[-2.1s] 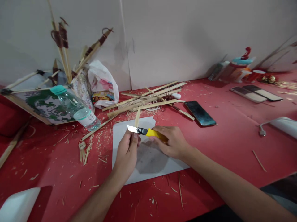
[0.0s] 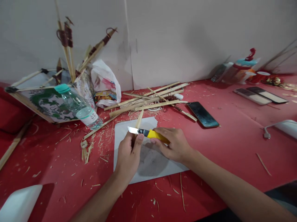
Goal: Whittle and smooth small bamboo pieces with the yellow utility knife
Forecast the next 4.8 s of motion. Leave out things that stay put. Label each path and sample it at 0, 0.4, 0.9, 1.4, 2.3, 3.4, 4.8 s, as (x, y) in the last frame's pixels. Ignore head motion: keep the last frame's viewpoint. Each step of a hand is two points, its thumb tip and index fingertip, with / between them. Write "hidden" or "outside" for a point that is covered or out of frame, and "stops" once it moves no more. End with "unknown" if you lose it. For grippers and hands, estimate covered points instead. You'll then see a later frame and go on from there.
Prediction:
left hand: (141, 135)/(140, 140) (140, 134)/(142, 134) (138, 133)/(142, 135) (140, 134)/(141, 143) (140, 132)/(143, 140) (140, 131)/(141, 141) (143, 135)/(140, 139)

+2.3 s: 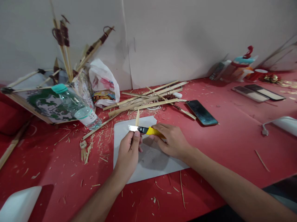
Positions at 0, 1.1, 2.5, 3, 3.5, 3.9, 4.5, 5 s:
yellow utility knife: (150, 131) (149, 132) (153, 133) (153, 134) (152, 134) (151, 133) (151, 130) (167, 116)
left hand: (139, 131)/(142, 139) (140, 130)/(141, 140) (143, 134)/(140, 138) (141, 133)/(138, 140) (142, 134)/(142, 138) (141, 132)/(140, 140) (139, 130)/(135, 143) (135, 129)/(137, 137)
right hand: (151, 136)/(151, 129) (151, 136)/(151, 130) (151, 140)/(151, 132) (150, 139)/(150, 131) (150, 141)/(150, 134) (148, 138)/(149, 129) (149, 135)/(149, 126) (165, 118)/(167, 117)

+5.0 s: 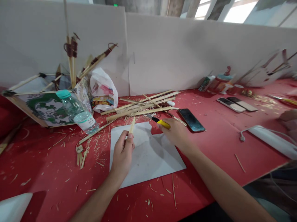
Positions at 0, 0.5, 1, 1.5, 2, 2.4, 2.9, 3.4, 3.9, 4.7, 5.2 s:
yellow utility knife: (161, 123) (168, 124) (171, 125) stops
short pointed bamboo piece: (131, 132) (135, 142) (145, 144) (142, 140) (141, 140) (140, 141) (141, 140) (145, 147) (139, 141) (138, 140) (140, 147)
left hand: (133, 134)/(134, 142) (135, 136)/(136, 135) (133, 135)/(130, 132) (125, 116)/(127, 123) (128, 119)/(129, 125) (129, 119)/(130, 125) (129, 119)/(130, 125) (128, 119)/(129, 125) stops
right hand: (160, 124)/(161, 124) (168, 126)/(166, 122) (151, 148)/(144, 139) (152, 150)/(142, 139) (154, 156)/(143, 145) (146, 153)/(141, 141) (153, 156)/(142, 144) (155, 158)/(143, 146) (152, 159)/(141, 145) (146, 155)/(139, 144) (147, 159)/(140, 147)

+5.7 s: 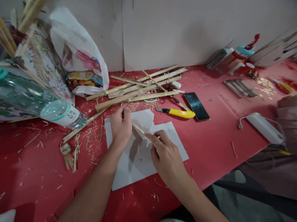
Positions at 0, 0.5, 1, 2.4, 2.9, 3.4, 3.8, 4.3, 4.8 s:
short pointed bamboo piece: (144, 134) (143, 133) (142, 134) (141, 137) (143, 142) (146, 145) (145, 144) (140, 138) (148, 137)
right hand: (156, 145)/(145, 134) (156, 146)/(142, 131) (150, 145)/(143, 133) (151, 152)/(142, 138) (154, 157)/(142, 142) (155, 159)/(144, 144) (154, 158)/(143, 144) (152, 157)/(142, 141) (155, 151)/(147, 134)

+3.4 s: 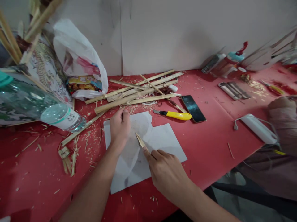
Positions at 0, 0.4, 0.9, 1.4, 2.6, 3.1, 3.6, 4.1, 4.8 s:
short pointed bamboo piece: (144, 147) (143, 146) (138, 141) (146, 139) (140, 134) (138, 140) (139, 145) (140, 150) (136, 138)
right hand: (153, 161)/(142, 146) (152, 160)/(141, 146) (150, 159)/(140, 144) (153, 153)/(145, 136) (150, 151)/(139, 135) (150, 158)/(138, 142) (153, 162)/(139, 145) (153, 169)/(139, 148) (150, 154)/(137, 137)

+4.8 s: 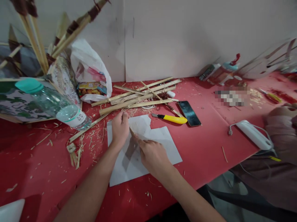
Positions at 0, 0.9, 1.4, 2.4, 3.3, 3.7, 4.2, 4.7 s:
short pointed bamboo piece: (135, 138) (140, 147) (144, 137) (140, 137) (137, 137) (137, 133) (153, 127) (154, 124)
left hand: (125, 113)/(129, 119) (126, 113)/(130, 119) (127, 113)/(130, 119) (126, 114)/(130, 119) (126, 115)/(130, 120) (127, 115)/(130, 119) (126, 113)/(130, 119) (125, 112)/(130, 112)
right hand: (147, 153)/(136, 137) (153, 164)/(142, 144) (152, 145)/(144, 133) (150, 152)/(141, 135) (144, 149)/(138, 136) (145, 144)/(140, 131) (153, 131)/(148, 122) (155, 123)/(144, 121)

